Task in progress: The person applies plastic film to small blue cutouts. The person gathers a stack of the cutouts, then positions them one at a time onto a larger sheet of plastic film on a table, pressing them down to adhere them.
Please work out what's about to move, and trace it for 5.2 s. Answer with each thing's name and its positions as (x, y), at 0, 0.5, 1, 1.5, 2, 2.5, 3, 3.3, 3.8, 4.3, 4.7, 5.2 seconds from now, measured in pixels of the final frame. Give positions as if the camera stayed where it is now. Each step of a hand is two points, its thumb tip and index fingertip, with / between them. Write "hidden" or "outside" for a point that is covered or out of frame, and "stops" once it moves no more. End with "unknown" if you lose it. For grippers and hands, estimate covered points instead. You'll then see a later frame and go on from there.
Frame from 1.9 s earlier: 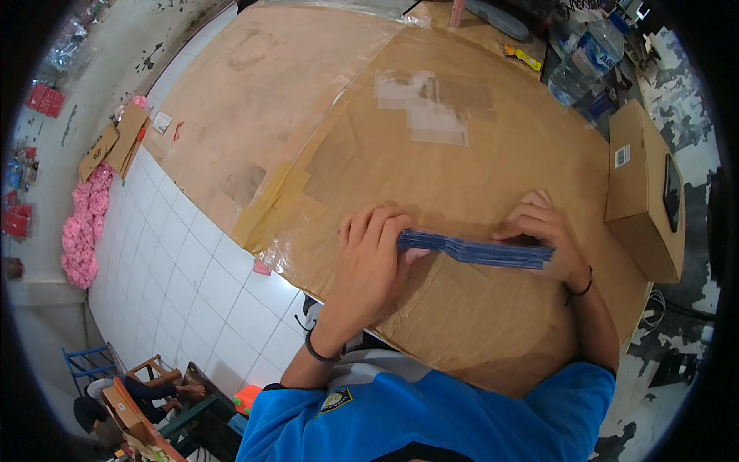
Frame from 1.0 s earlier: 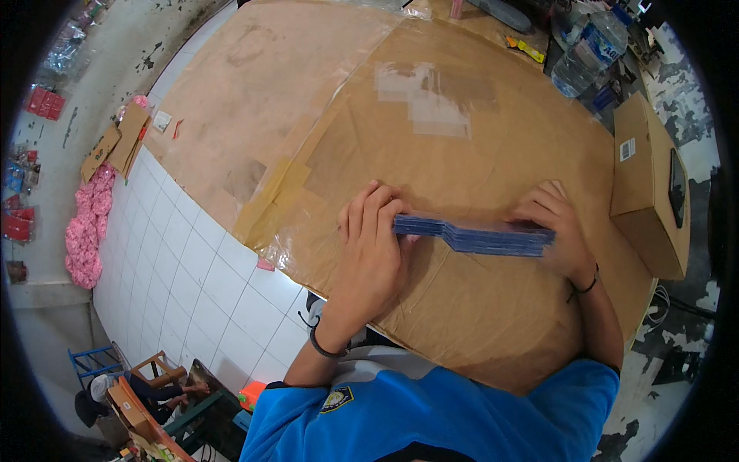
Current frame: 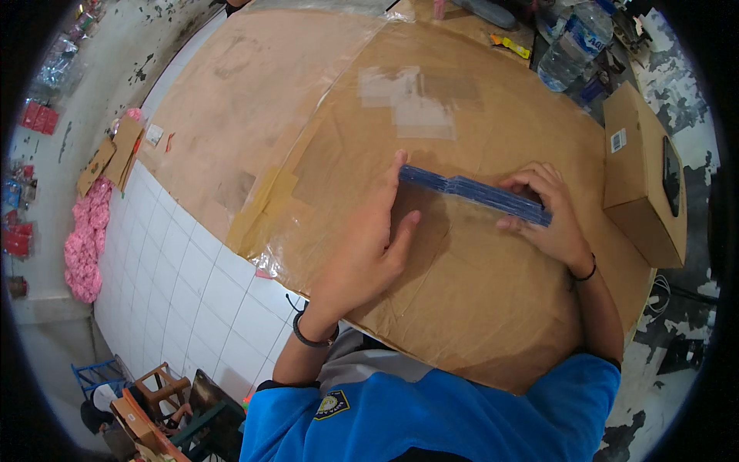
stack of blue translucent T-shaped cutouts: (476, 193) (482, 179) (484, 177) (488, 179) (483, 186) (481, 172) (414, 94) (265, 99) (256, 86) (300, 73) (301, 54) (311, 59)
left hand: (415, 216)/(401, 152) (420, 204)/(408, 144) (417, 213)/(433, 154) (407, 174)/(426, 156) (405, 184)/(429, 164) (409, 180)/(412, 160) (262, 234)/(316, 25) (188, 239)/(195, 47) (260, 231)/(180, 81) (274, 212)/(211, 81) (224, 96)/(241, 47) (264, 71)/(266, 64)
right hand: (495, 224)/(510, 193) (498, 216)/(509, 182) (512, 215)/(528, 171) (517, 210)/(533, 180) (523, 210)/(534, 193) (517, 204)/(523, 175) (499, 153)/(475, 110) (384, 139)/(358, 90) (384, 120)/(335, 15) (411, 104)/(365, 8) (420, 74)/outside (393, 74)/outside

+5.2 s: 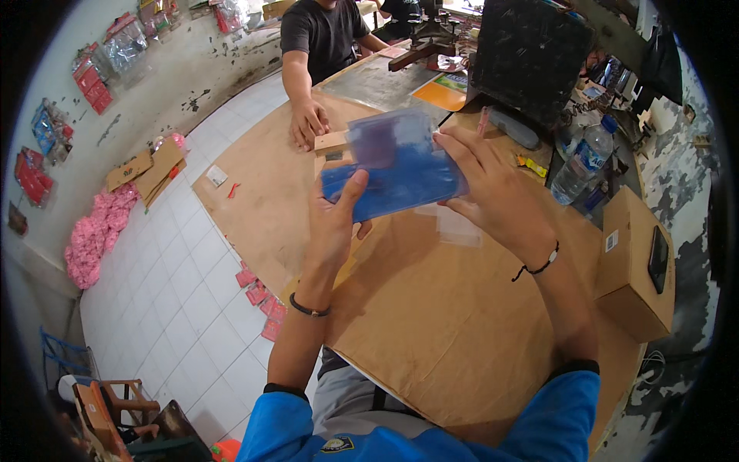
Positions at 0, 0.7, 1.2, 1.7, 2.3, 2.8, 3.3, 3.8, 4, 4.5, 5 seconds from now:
stack of blue translucent T-shaped cutouts: (395, 172) (391, 180) (395, 182) (398, 169) (399, 172) (397, 173) (397, 190) (406, 213) (405, 212) (407, 210) (399, 200)
left hand: (359, 171)/(355, 162) (370, 243)/(345, 162) (373, 244)/(345, 166) (364, 174)/(361, 166) (383, 181)/(361, 178) (390, 189)/(358, 184) (381, 208)/(359, 189) (390, 234)/(381, 186) (387, 236)/(381, 183) (395, 256)/(380, 178) (301, 211)/(306, 123)
right hand: (449, 195)/(439, 135) (449, 208)/(438, 154) (453, 204)/(441, 148) (453, 197)/(447, 133) (436, 189)/(449, 152) (442, 188)/(446, 147) (440, 216)/(440, 182) (437, 241)/(445, 214) (431, 239)/(435, 217) (430, 239)/(436, 215) (418, 239)/(412, 202)

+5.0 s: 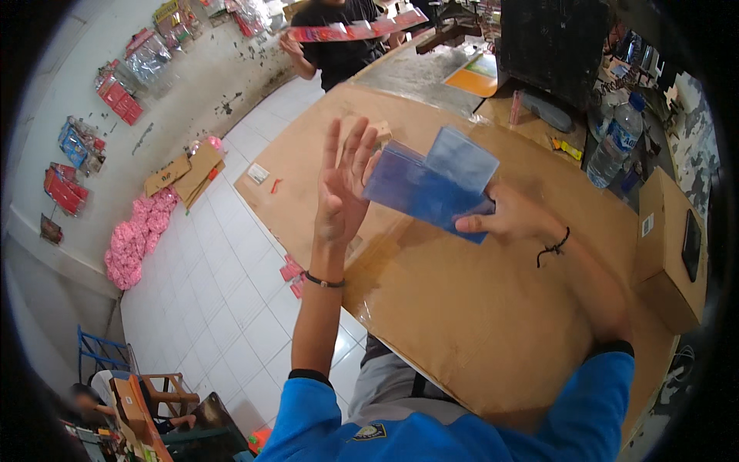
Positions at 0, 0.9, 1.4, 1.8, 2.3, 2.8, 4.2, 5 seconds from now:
stack of blue translucent T-shaped cutouts: (436, 187) (441, 196) (422, 177) (422, 177) (470, 130) (506, 152) (461, 140) (488, 125)
left hand: (342, 200)/(341, 117) (418, 182)/(401, 177) (402, 164)/(384, 166) (424, 176)/(407, 150) (448, 173)/(398, 117) (457, 174)/(454, 136) (470, 164)/(441, 106) (462, 144)/(458, 138)
right hand: (457, 224)/(450, 188) (456, 239)/(453, 204) (447, 233)/(457, 189) (450, 236)/(460, 206) (506, 179)/(517, 158) (542, 187)/(561, 165) (507, 191)/(516, 168) (527, 147)/(528, 140)

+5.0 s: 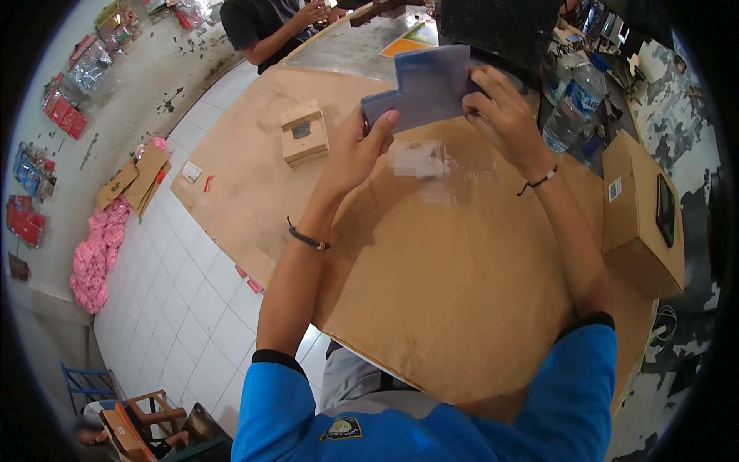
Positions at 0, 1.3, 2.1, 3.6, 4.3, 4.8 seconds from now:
stack of blue translucent T-shaped cutouts: (425, 90) (449, 226) (442, 250) stops
clear T-shaped plastic sheet: hidden (419, 144) (426, 122) (331, 148) (314, 155) (311, 143)
left hand: (396, 113)/(393, 108) (404, 162)/(399, 145) (416, 136)/(420, 115) (337, 130)/(337, 134) (287, 154)/(286, 152) (280, 134)/(281, 136)
right hand: (473, 112)/(473, 104) (477, 163)/(468, 170) (443, 134)/(440, 119) (329, 139)/(330, 114) (346, 133)/(359, 143) (345, 115)/(351, 126)

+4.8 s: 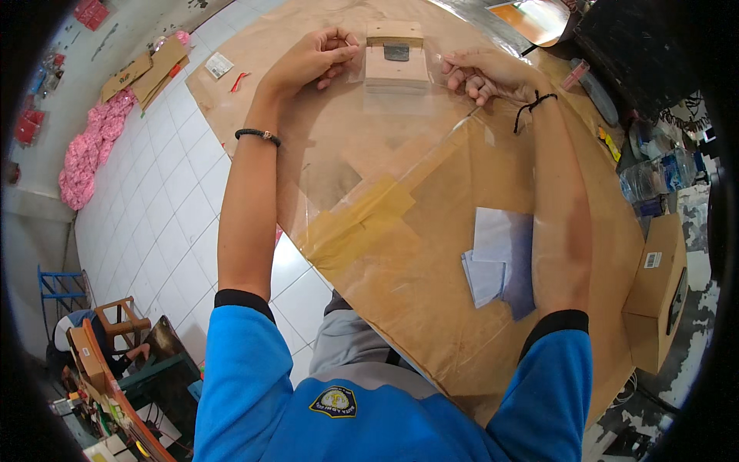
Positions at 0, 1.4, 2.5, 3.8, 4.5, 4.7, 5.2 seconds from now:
clear T-shaped plastic sheet: (512, 134) (512, 134) (512, 134) (512, 134) (520, 120) (532, 118) (531, 108)
left hand: (359, 47)/(357, 49) (365, 221)/(360, 209) (375, 237)/(369, 224) (382, 255)/(376, 240) (364, 262)/(357, 246) (358, 273)/(353, 257) (331, 326)/(340, 302)
right hand: (446, 56)/(445, 71) (573, 140)/(567, 125) (558, 159)/(561, 139) (564, 159)/(562, 140) (562, 163)/(550, 154) (566, 165)/(555, 156) (555, 162)/(549, 156)

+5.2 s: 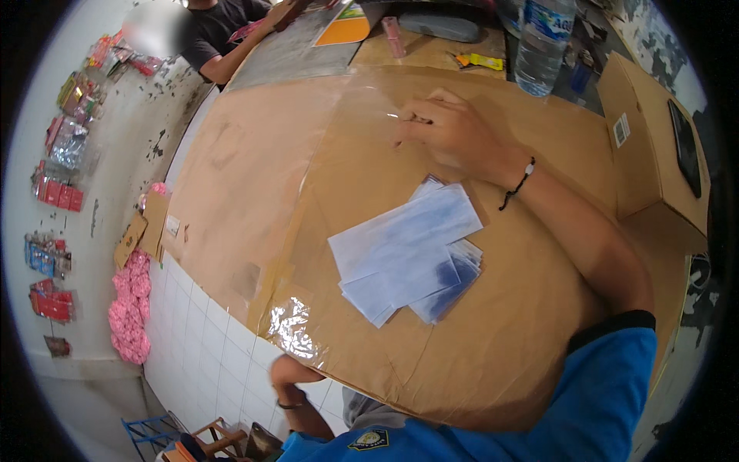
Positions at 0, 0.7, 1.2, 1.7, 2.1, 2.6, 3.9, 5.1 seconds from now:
left hand: (330, 374)/(330, 354) (262, 350)/(273, 338) (259, 131)/(249, 121) (260, 127)/(248, 116) unknown
right hand: (416, 138)/(400, 140) (424, 127)/(420, 123) (430, 125)/(424, 124) stops

